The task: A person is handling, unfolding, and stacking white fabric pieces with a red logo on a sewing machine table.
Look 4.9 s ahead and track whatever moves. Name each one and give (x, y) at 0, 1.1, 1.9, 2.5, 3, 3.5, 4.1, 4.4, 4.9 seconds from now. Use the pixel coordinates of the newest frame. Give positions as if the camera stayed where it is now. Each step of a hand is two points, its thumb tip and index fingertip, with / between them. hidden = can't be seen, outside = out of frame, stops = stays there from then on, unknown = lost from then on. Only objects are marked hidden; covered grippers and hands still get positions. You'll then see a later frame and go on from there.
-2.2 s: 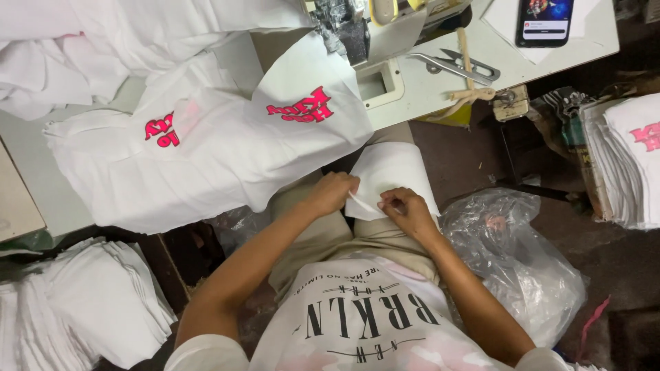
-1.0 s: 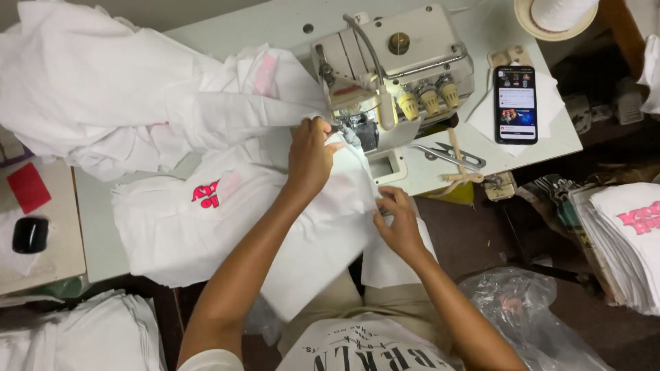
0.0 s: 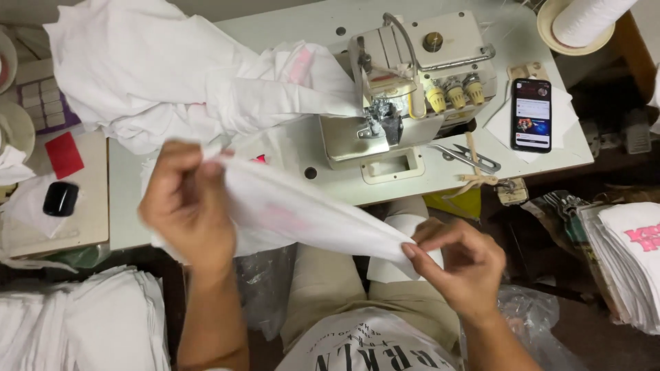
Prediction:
white fabric panel with red logo: (289, 216) (356, 185) (309, 157) (307, 117) (291, 112) (274, 91) stops
plain white fabric panel: (304, 211) (362, 177) (300, 165) (303, 126) (288, 123) (271, 97) stops
white fabric panel with red logo: (253, 165) (253, 165) (253, 165) (253, 165) (253, 165) (253, 165) (204, 220) (297, 216) (331, 203)
left hand: (213, 156)/(211, 167) (356, 138)/(358, 127) (367, 159)/(356, 132) (336, 90)/(321, 66) (243, 107)/(236, 102) (267, 158)/(262, 150) (232, 152)/(230, 136) (337, 126)/(324, 131) (358, 124)/(354, 119)
right hand: (404, 251)/(422, 252) (389, 190)/(389, 187) (381, 206)/(380, 207) (376, 150)/(376, 169) (419, 205)/(416, 219) (351, 218)/(356, 231) (252, 224)/(252, 218) (356, 209)/(359, 200) (384, 201)/(390, 198)

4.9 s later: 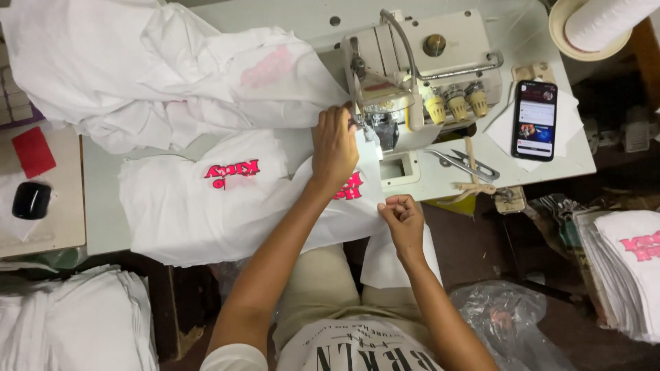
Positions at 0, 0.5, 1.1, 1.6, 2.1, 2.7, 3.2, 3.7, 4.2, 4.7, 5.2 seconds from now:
white fabric panel with red logo: (325, 206) (317, 194) (317, 194) (317, 194) (317, 194) (339, 196) (308, 232) (290, 273) (302, 248) (335, 183) (337, 184)
plain white fabric panel: (394, 260) (394, 260) (394, 260) (405, 253) (377, 277) (334, 232) (323, 235) (291, 288) (309, 264) (342, 182) (345, 183)
left hand: (356, 125)/(352, 120) (369, 280)/(371, 277) (362, 274)/(369, 273) (382, 244)/(383, 241) (334, 233)/(343, 229) (369, 149)/(354, 137) (298, 189)/(303, 195) (170, 275)/(181, 268) (247, 136)/(236, 131) (361, 162)/(362, 159) (355, 167)/(360, 156)
right hand: (381, 205)/(387, 202) (417, 249)/(416, 244) (397, 275)/(394, 269) (393, 276)/(397, 257) (425, 302)/(421, 300) (378, 209)/(384, 207) (381, 258)/(385, 252) (388, 296)/(398, 298) (393, 288)/(408, 285) (358, 185)/(356, 176) (364, 188)/(363, 187)

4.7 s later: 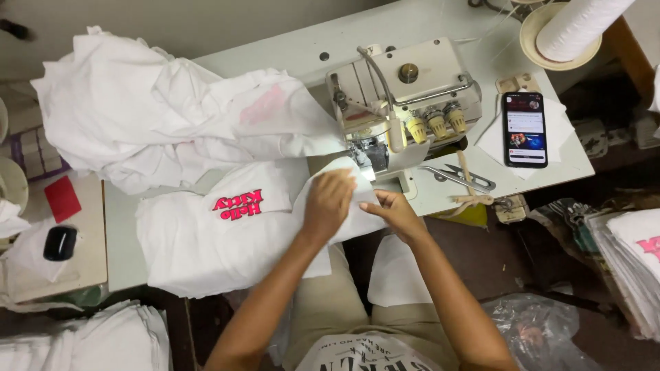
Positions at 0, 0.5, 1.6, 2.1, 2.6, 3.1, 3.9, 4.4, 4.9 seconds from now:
white fabric panel with red logo: (335, 206) (337, 207) (314, 195) (302, 181) (288, 141) (266, 114) (277, 113) stops
plain white fabric panel: (340, 204) (342, 206) (314, 205) (294, 191) (284, 150) (267, 121) (275, 121) stops
white fabric panel with red logo: (217, 232) (217, 232) (217, 232) (217, 232) (217, 232) (217, 232) (217, 232) (220, 250) (280, 242)
left hand: (355, 184)/(356, 181) (349, 190)/(353, 179) (260, 207)/(251, 188) (347, 167)/(334, 142) (315, 117)/(299, 96) (203, 112)/(199, 111) (254, 156)/(260, 157) (233, 200)/(237, 198) (302, 152)/(303, 149)
right hand: (357, 206)/(355, 197) (362, 208)/(361, 207) (367, 210)/(370, 209) (370, 218)/(373, 218) (372, 185)/(385, 204) (422, 229)/(430, 243) (294, 261)/(295, 259) (267, 239)/(273, 204) (336, 269)/(338, 264)

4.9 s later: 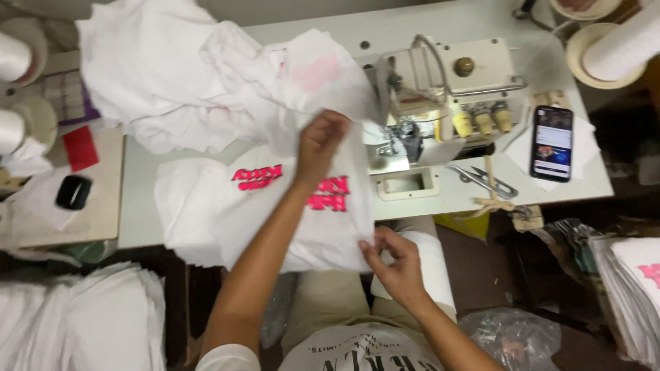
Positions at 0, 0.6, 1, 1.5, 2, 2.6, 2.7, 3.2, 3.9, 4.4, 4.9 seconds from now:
white fabric panel with red logo: (309, 211) (332, 212) (339, 203) (341, 204) (344, 200) (343, 200) (343, 200) (343, 200) (343, 200) (352, 200) (361, 200)
plain white fabric panel: (423, 263) (423, 263) (423, 263) (423, 263) (423, 263) (423, 263) (423, 263) (424, 261) (449, 267) (366, 232) (369, 197)
left hand: (345, 125)/(347, 123) (397, 185)/(408, 179) (392, 165)/(387, 138) (396, 166)/(386, 143) (405, 161)/(375, 127) (387, 292)/(387, 286) (382, 292)/(385, 290) (382, 277)/(381, 276) (394, 242)/(399, 239) (388, 136)/(378, 136) (383, 159)/(375, 155)
right hand: (360, 245)/(362, 241) (405, 181)/(409, 178) (415, 173)/(426, 170) (444, 225)/(449, 221) (435, 220)/(439, 216) (454, 245)/(457, 240) (454, 251)/(457, 244) (409, 290)/(406, 281) (493, 296)/(489, 284) (406, 231)/(407, 227) (391, 217)/(390, 214)

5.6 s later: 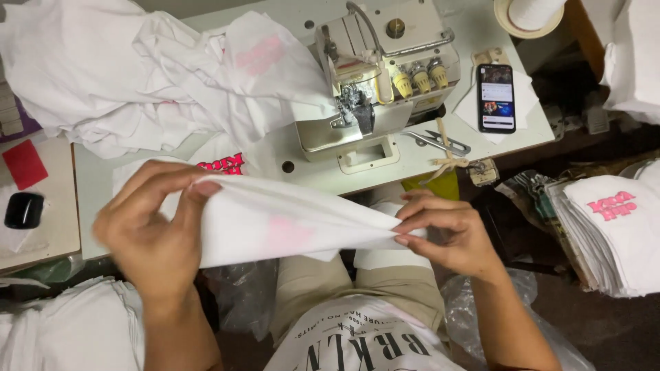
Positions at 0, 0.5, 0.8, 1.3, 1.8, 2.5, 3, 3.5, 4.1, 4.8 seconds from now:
white fabric panel with red logo: (289, 227) (338, 216) (307, 211) (318, 176) (321, 168) (318, 152) (288, 146) (280, 113) (249, 80) (249, 80)
plain white fabric panel: (294, 218) (334, 222) (309, 217) (318, 164) (328, 163) (318, 158) (278, 153) (273, 122) (244, 84) (244, 84)
left hand: (211, 169)/(209, 182) (243, 201)/(251, 199) (196, 187)/(203, 184) (332, 124)/(321, 106) (340, 143)/(345, 133) (312, 105)/(295, 85) (340, 150)/(324, 117) (320, 90)/(303, 65) (288, 165)/(325, 190) (260, 153)/(254, 149)
right hand: (401, 244)/(399, 233) (425, 224)/(429, 222) (411, 254)/(422, 237) (371, 187)/(378, 169) (351, 170)/(350, 171) (354, 170)/(356, 170) (353, 178)/(355, 180) (352, 136)/(354, 152) (402, 176)/(398, 196) (309, 197)/(313, 209)

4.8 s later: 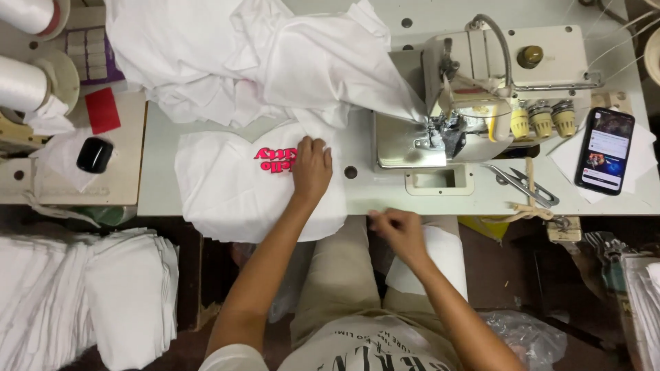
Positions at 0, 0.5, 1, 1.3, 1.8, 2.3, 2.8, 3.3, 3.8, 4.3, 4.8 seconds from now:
white fabric panel with red logo: (258, 185) (256, 199) (378, 213) (390, 197) (396, 193) (396, 193) (396, 193) (396, 193) (396, 193) (391, 199) (384, 213)
plain white fabric panel: (431, 266) (431, 266) (431, 266) (431, 266) (431, 266) (447, 266) (450, 269) (467, 272) (437, 289) (394, 216) (399, 215)
left hand: (327, 152)/(323, 147) (236, 168)/(237, 169) (408, 154)/(408, 150) (418, 141)/(419, 124) (391, 291)/(396, 285) (392, 271)/(400, 271) (396, 275)/(398, 273) (447, 230)/(436, 239) (392, 211)/(392, 221) (415, 150)/(405, 147) (404, 173)/(389, 159)
right hand: (372, 214)/(372, 227) (288, 222)/(290, 221) (400, 235)/(398, 235) (430, 221)/(430, 222) (453, 266)/(453, 262) (419, 304)/(417, 288) (416, 302)/(415, 277) (492, 280)/(492, 273) (458, 317)/(454, 299) (432, 217)/(435, 211) (430, 229)/(431, 224)

